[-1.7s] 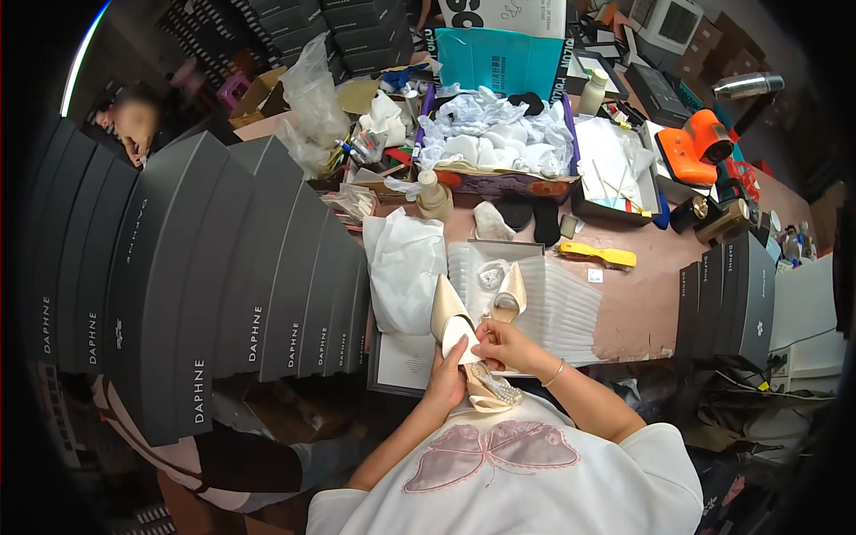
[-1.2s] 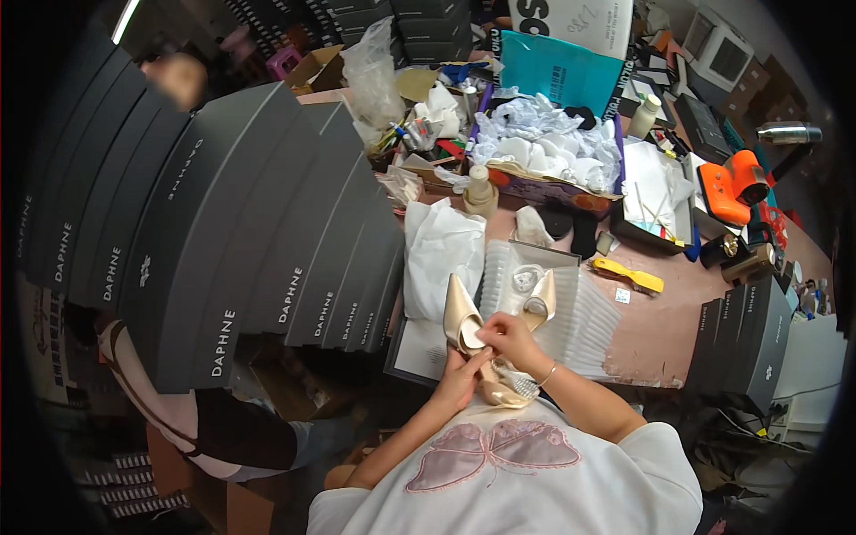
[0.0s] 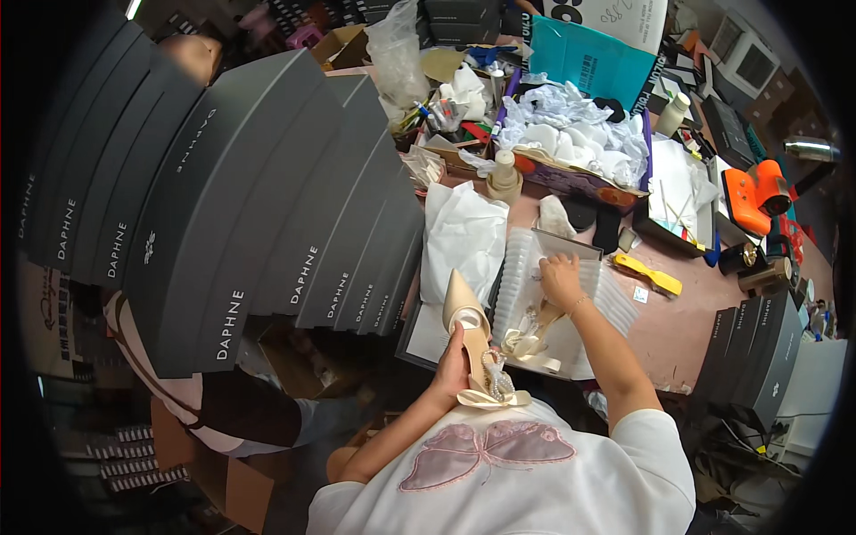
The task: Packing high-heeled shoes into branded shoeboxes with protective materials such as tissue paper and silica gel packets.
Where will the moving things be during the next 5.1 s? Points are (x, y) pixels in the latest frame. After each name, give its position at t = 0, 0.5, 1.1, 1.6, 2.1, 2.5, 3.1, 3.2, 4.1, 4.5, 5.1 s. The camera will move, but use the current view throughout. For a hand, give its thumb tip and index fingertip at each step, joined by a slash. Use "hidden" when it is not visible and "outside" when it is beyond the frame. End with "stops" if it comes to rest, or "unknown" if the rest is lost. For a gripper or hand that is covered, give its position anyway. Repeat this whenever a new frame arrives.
cream satin high-heeled shoe: (475, 345) (520, 351) (616, 335) (614, 344) (605, 330) (656, 314) (586, 317) (590, 314) (576, 324) (570, 321) (563, 324)
cream satin high-heeled shoe: (539, 325) (539, 325) (547, 306) (534, 316) (544, 308) (558, 283) (532, 308) (536, 305) (531, 308) (525, 305) (510, 316)
clear plastic shoe support: (540, 272) (520, 322) (628, 316) (620, 328) (614, 317) hidden hidden hidden hidden hidden hidden
left hand: (454, 323)/(488, 334) (508, 325)/(528, 330) (535, 342)/(536, 319) (530, 331)/(530, 324) (537, 329)/(558, 317) (548, 322)/(558, 312) (531, 347)/(531, 340) (533, 347)/(532, 341) (524, 346)/(524, 334) (521, 343)/(517, 329) (497, 285)/(524, 297)
right hand: (542, 278)/(545, 270) (521, 333)/(534, 314) (627, 317)/(648, 296) (627, 365)/(622, 356) (605, 352)/(603, 331) (651, 346)/(650, 331) (580, 346)/(572, 331) (584, 343)/(576, 329) (550, 343)/(536, 355) (574, 354)/(561, 355) (548, 374)/(542, 355)

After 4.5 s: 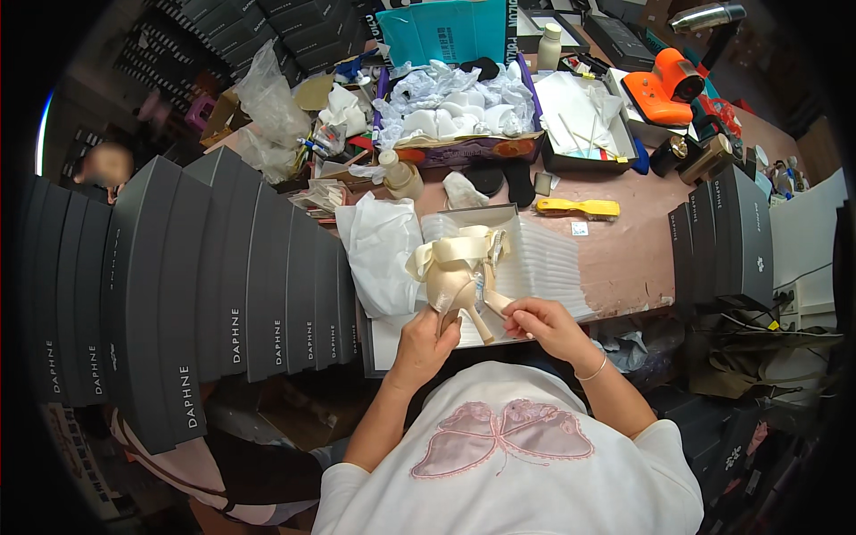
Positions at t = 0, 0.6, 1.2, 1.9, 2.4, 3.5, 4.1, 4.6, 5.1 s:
cream satin high-heeled shoe: (494, 288) (486, 294) (486, 294) (490, 287) (498, 277) (518, 287) (595, 277) stops
cream satin high-heeled shoe: (452, 288) (437, 305) (436, 322) (410, 308) (408, 316) (470, 294) (493, 293) (459, 307) (523, 299)
left hand: (458, 325)/(450, 313) (410, 280)/(443, 281) (409, 290)/(447, 306) (385, 287)/(419, 293) (394, 296)/(418, 294) (473, 322)/(486, 308) (496, 316)/(498, 293) (455, 306)/(438, 294) (409, 215)/(400, 213)
right hand: (514, 317)/(503, 322) (495, 346)/(485, 329) (482, 389)/(476, 351) (508, 326)/(515, 291) (505, 323)/(516, 273) (529, 338)/(523, 317) (535, 316)/(524, 274) (508, 366)/(493, 306) (576, 322)/(553, 307)

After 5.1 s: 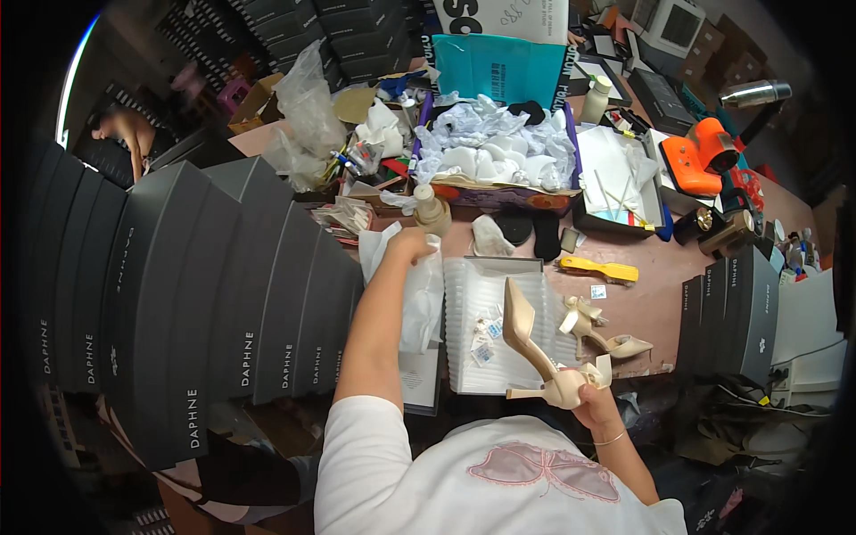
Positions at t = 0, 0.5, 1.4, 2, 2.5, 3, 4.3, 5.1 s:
cream satin high-heeled shoe: (599, 338) (599, 338) (599, 338) (599, 338) (599, 338) (599, 338) (489, 349) (512, 353)
cream satin high-heeled shoe: (540, 358) (575, 325) (477, 388) (507, 390) (520, 338) (528, 324) hidden hidden
white fabric dust bag: (416, 284) (453, 298) (452, 428) (500, 419) (514, 336) (521, 324) (502, 321) (502, 321)
silica gel packet: (491, 330) (491, 330) hidden hidden hidden (501, 280) (508, 334) (508, 334)
left hand: (438, 250)/(428, 245) (434, 311)/(420, 316) (465, 466)/(481, 458) (452, 466)/(448, 432) (504, 403)/(484, 371) (481, 283)/(483, 282) (490, 346)/(498, 343) (416, 299)/(411, 300)
right hand: (585, 387)/(565, 368) (626, 354)/(596, 345) (477, 439)/(477, 414) (476, 427)/(476, 394) (549, 360)/(532, 343) (510, 358)/(514, 338) (510, 407)/(507, 371) (584, 356)/(534, 347)

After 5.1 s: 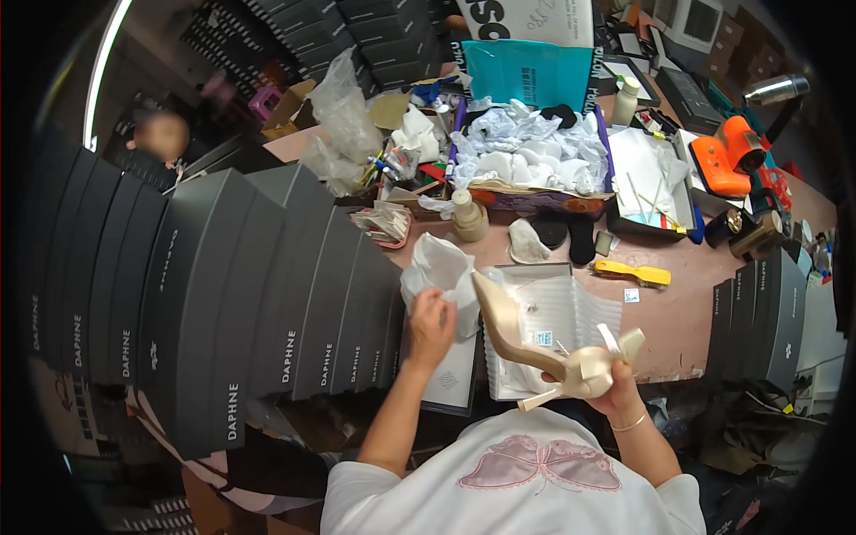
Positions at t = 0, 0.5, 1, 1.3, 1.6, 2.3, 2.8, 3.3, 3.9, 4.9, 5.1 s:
cream satin high-heeled shoe: (546, 358) (500, 352) (548, 339) (586, 329) (607, 347) (631, 314) (631, 314) (631, 314) (655, 318) (540, 329) (541, 341)
white fabric dust bag: (535, 318) (535, 318) (535, 318) (535, 318) (535, 318) (535, 318) (524, 346) hidden hidden hidden hidden
white fabric dust bag: (440, 278) (437, 359) (498, 301) (559, 318) (607, 344) (639, 309) (639, 309) (639, 309) (657, 312) (538, 323) (534, 334)
white ribbed foam sheet: (575, 318) (575, 318) (575, 318) (575, 318) (575, 318) (546, 327) (503, 330) (548, 331) (597, 340) stops
left hand: (452, 306)/(447, 307) (442, 369)/(431, 345) (506, 365)/(512, 345) (566, 390)/(595, 375) (601, 425)/(627, 414) (481, 379)/(483, 380) (501, 393)/(496, 380) (540, 361)/(536, 340) (567, 326)/(568, 323) (546, 337)/(539, 323) (521, 344)/(521, 333)
right hand: (616, 360)/(568, 352) (551, 325)/(513, 336) (564, 353)/(548, 334) (612, 347)/(596, 324) (608, 364)/(601, 349) (525, 362)/(528, 345) (528, 361)/(535, 353) (549, 306)/(552, 293) (686, 296)/(688, 294) (549, 377)/(552, 359) (595, 389)/(593, 381)

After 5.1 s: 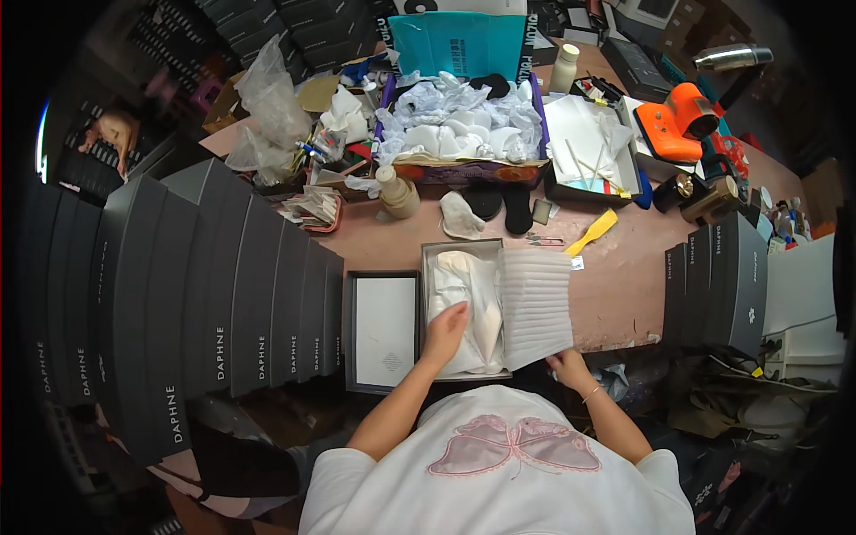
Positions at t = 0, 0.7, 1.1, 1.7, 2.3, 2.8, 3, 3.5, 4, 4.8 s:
white fabric dust bag: (471, 308) (450, 261) hidden hidden hidden hidden hidden hidden hidden hidden
gray shoebox base: (465, 310) (465, 310) (463, 308) (746, 295) (747, 289) (764, 289) stops
gray DAPHNE shoebox lid: (383, 330) (392, 336) (462, 299) (764, 286) (763, 281) (780, 288) stops
white ribbed foam sheet: (534, 308) (453, 338) hidden hidden hidden hidden hidden hidden hidden hidden
gray DAPHNE shoebox lid: (120, 314) (120, 314) (120, 314) (120, 314) (120, 314) (120, 314) (120, 314) (329, 403) (483, 315) (366, 317)
gray shoebox base: hidden hidden hidden hidden hidden (154, 376) (154, 376) (312, 432) (483, 317) (483, 304)
left hand: (461, 319)/(460, 307) (386, 391)/(394, 377) (430, 321)/(430, 316) (630, 347)/(639, 310) (726, 356)/(709, 331) (588, 383)/(589, 362) (517, 380)/(517, 358) (287, 435)/(330, 381) (446, 328)/(455, 327) (394, 330)/(384, 312)
right hand: (542, 360)/(541, 352) (473, 335)/(479, 300) (488, 295)/(498, 293) (784, 324)/(767, 310) (783, 301)/(776, 294) (467, 430)/(392, 462) (202, 445)/(164, 476) (473, 432)/(455, 420) (516, 335)/(526, 320) (519, 337)/(530, 314)

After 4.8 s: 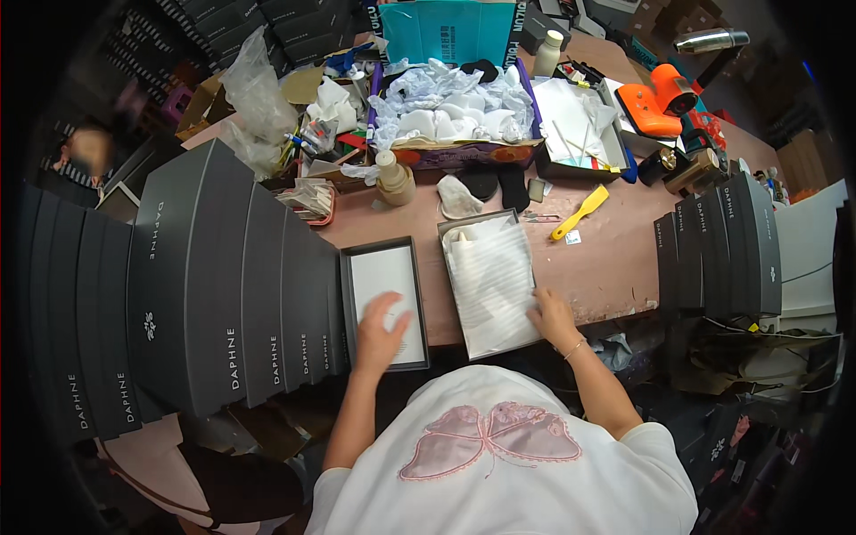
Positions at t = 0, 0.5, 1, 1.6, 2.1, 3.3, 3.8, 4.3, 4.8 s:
white ribbed foam sheet: (491, 285) (432, 303) (431, 302) (511, 287) stops
small white paper tag: hidden (493, 301) hidden hidden (481, 285) stops
cream satin high-heeled shoe: hidden (468, 270) (468, 270) (449, 283) (438, 281) (446, 354) (457, 355) (460, 352) (452, 353)
white fabric dust bag: hidden (473, 274) (473, 274) (449, 300) (434, 331) (371, 283) stops
left hand: (407, 318)/(395, 301) (483, 331)/(479, 298) (464, 327)/(448, 293) (418, 300)/(427, 298) (394, 291)/(419, 292) (450, 299)/(488, 317) (407, 320)/(445, 314) stops
right hand: (528, 313)/(536, 289) (490, 329)/(492, 303) (484, 318)/(490, 305) (485, 301)/(486, 289) (438, 372)/(425, 356) (485, 333)/(471, 298) (442, 330)/(444, 317) (446, 331)/(453, 316) (468, 327)/(478, 321)

